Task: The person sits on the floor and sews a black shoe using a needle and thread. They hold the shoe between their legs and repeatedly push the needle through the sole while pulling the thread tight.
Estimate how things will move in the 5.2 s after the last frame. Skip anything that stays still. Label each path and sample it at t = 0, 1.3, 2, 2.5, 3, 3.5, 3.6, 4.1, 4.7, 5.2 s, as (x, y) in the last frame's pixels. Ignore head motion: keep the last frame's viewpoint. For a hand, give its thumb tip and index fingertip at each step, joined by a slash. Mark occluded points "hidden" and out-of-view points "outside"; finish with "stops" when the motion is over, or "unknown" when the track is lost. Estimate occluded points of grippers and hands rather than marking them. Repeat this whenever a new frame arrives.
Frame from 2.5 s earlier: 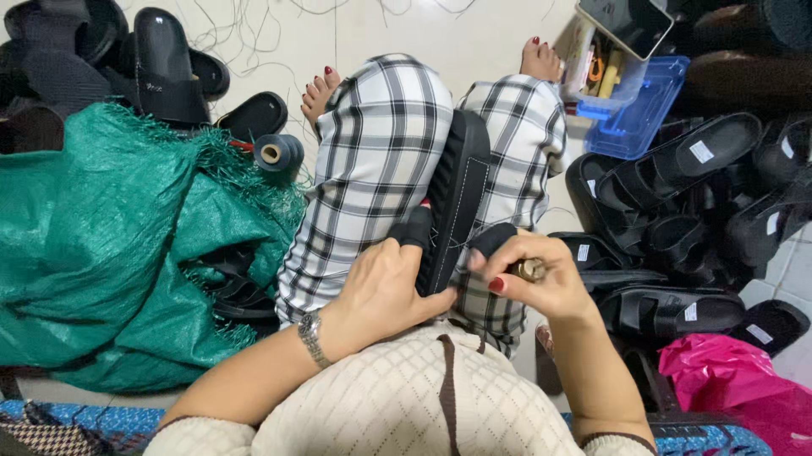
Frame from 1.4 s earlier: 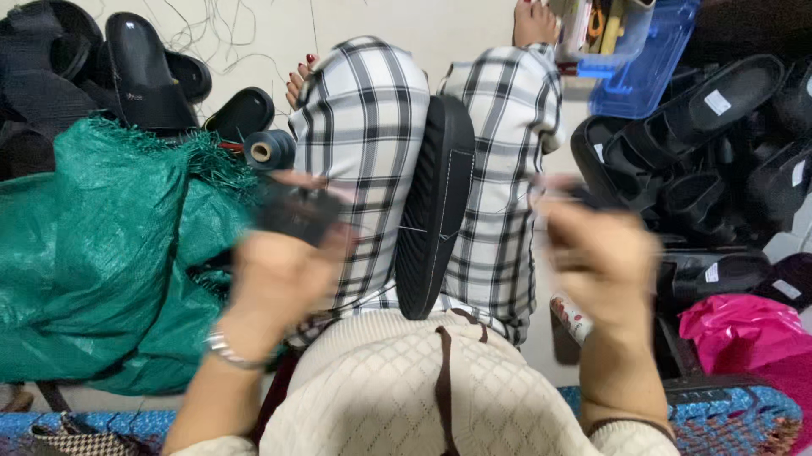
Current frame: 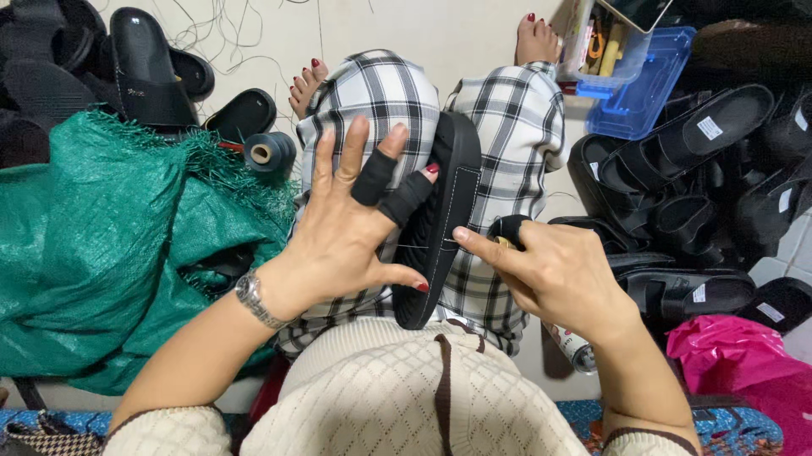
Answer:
black slide sandal with white stitching: (440, 219) (438, 220) (436, 215) (446, 211) (432, 224) (427, 220) (422, 231) (426, 215) stops
wooden-handled sewing awl: (504, 243) hidden (515, 251) (484, 216) (456, 183) (446, 185) (453, 204) (553, 251) (494, 230) (490, 238)
thin sewing thread: (419, 247) (418, 247) (409, 255) hidden hidden hidden hidden (427, 237) (394, 216) (407, 230)
left hand: (422, 291)/(434, 168) (432, 296)/(439, 175) (384, 292)/(390, 288) (433, 287)/(378, 285) (426, 297)/(398, 274) (425, 293)/(394, 272) (427, 301)/(389, 280) (141, 202)/(136, 147) (203, 183)/(175, 110) (416, 279)/(424, 157)
right hand: (499, 256)/(462, 233) (511, 268)/(455, 231) (573, 220)/(597, 184) (563, 289)/(493, 235) (434, 182)/(465, 121) (423, 191)/(448, 120) (426, 213)/(446, 135) (526, 257)/(518, 253) (510, 248)/(483, 213) (487, 260)/(451, 224)

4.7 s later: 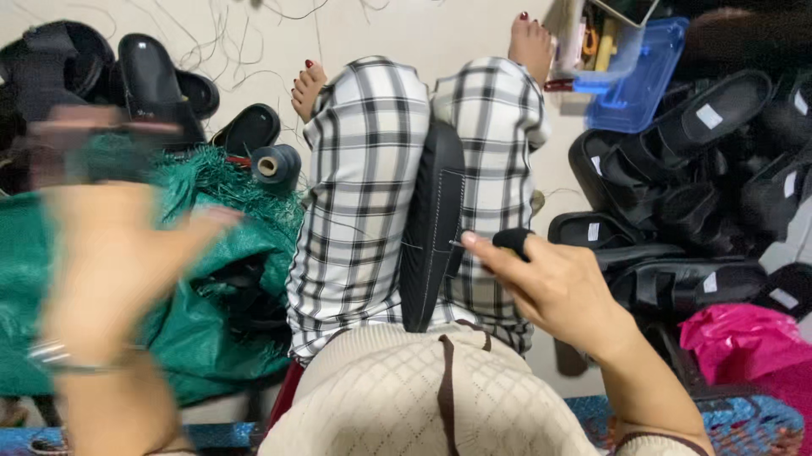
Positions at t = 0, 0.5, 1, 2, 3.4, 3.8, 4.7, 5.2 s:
black slide sandal with white stitching: (433, 225) (430, 238) (436, 233) (427, 235) (436, 234) (426, 242) stops
wooden-handled sewing awl: (488, 251) (485, 258) (492, 261) (470, 255) (549, 301) (527, 280) (486, 242) (489, 249)
thin sewing thread: (393, 242) (407, 256) (409, 254) (395, 247) (453, 264) (409, 252) (425, 280) (403, 254)
left hand: (214, 222)/(187, 157) (418, 301)/(419, 187) (426, 301)/(422, 190) (389, 281)/(374, 274) (436, 292)/(420, 233) (287, 246)/(271, 254) (407, 323)/(372, 333) (333, 249)/(294, 160)
right hand: (505, 267)/(477, 236) (484, 280)/(447, 248) (500, 287)/(452, 247) (485, 271)/(423, 237) (524, 299)/(506, 292) (564, 246)/(570, 227) (449, 236)/(453, 248) (484, 265)/(455, 239)

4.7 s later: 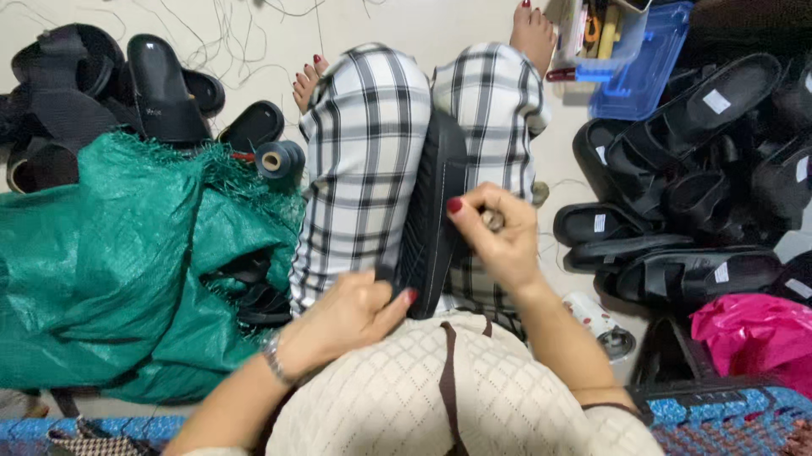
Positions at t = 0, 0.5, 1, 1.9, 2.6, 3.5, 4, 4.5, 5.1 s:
wooden-handled sewing awl: (491, 219) (495, 227) (499, 234) (458, 227) (459, 223) (542, 249) (535, 252) (529, 255) (566, 171)
thin sewing thread: (429, 260) (407, 233) (414, 232) (424, 237) (417, 229) (416, 229) (419, 220) (446, 234) (427, 227)
left hand: (411, 303)/(377, 314) (336, 228)/(295, 138) (432, 274)/(434, 164) (418, 260)/(422, 240) (411, 246)/(411, 231) (393, 247)/(392, 225) (306, 217)/(294, 207) (408, 301)/(400, 309) (344, 262)/(313, 276)
right hand: (453, 214)/(457, 226) (490, 244)/(459, 216) (496, 258)/(457, 219) (467, 230)/(460, 221) (466, 226)/(462, 217) (508, 247)/(513, 244) (579, 183)/(573, 190) (481, 249)/(478, 248) (526, 175)/(529, 152)

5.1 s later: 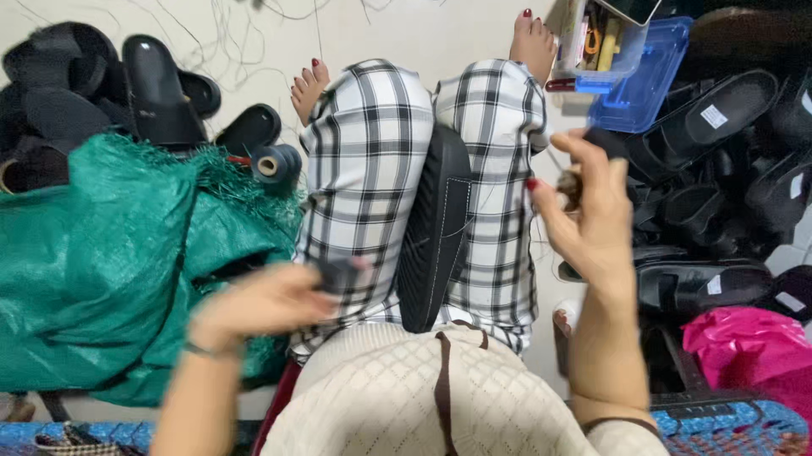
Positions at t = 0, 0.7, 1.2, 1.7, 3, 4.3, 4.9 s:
wooden-handled sewing awl: (568, 187) (504, 232) (467, 234) hidden (546, 230) (506, 223) (481, 222)
thin sewing thread: (425, 238) (417, 233) (422, 241) (426, 228) (435, 220) (418, 230) (412, 226)
left hand: (338, 270)/(307, 283) (435, 280)/(439, 164) (419, 273)/(376, 241) (438, 280)/(404, 254) (359, 242)/(356, 211) (417, 272)/(416, 153) (434, 271)/(440, 153)
right hand: (527, 190)/(531, 167) (512, 253)/(460, 220) (483, 235)/(464, 222) (483, 246)/(457, 230) (531, 244)/(537, 181) (494, 238)/(461, 214) (483, 237)/(446, 209)

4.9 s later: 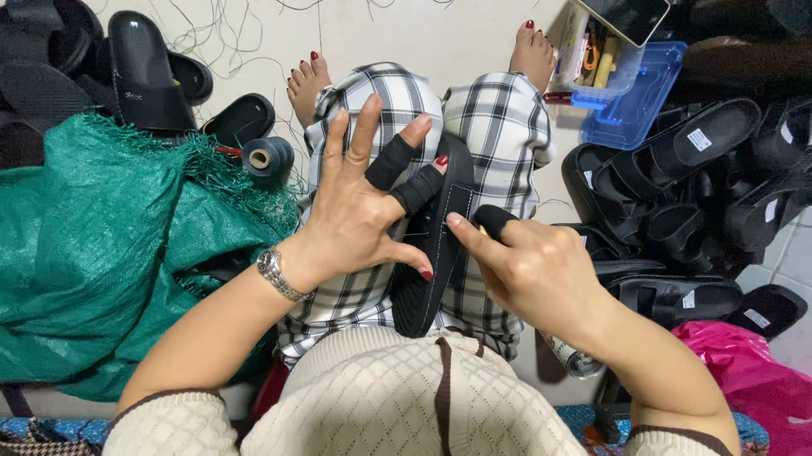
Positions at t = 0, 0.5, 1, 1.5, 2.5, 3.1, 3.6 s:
wooden-handled sewing awl: (486, 233) (468, 236) (534, 271) (514, 265) (704, 240) (557, 234) hidden
thin sewing thread: (419, 234) (428, 232) (430, 232) (451, 237) (447, 224) (464, 238) (437, 233)
left hand: (438, 281)/(450, 163) (414, 255)/(419, 236) (424, 283)/(392, 206) (446, 288)/(433, 208) (241, 191)/(210, 178) (433, 269)/(415, 239) (243, 204)/(237, 196)
right hand: (486, 248)/(453, 219) (474, 238)/(474, 232) (497, 268)/(489, 239) (486, 279)/(482, 278) (762, 227)/(745, 222) (521, 233)/(507, 244) (552, 208)/(540, 175)

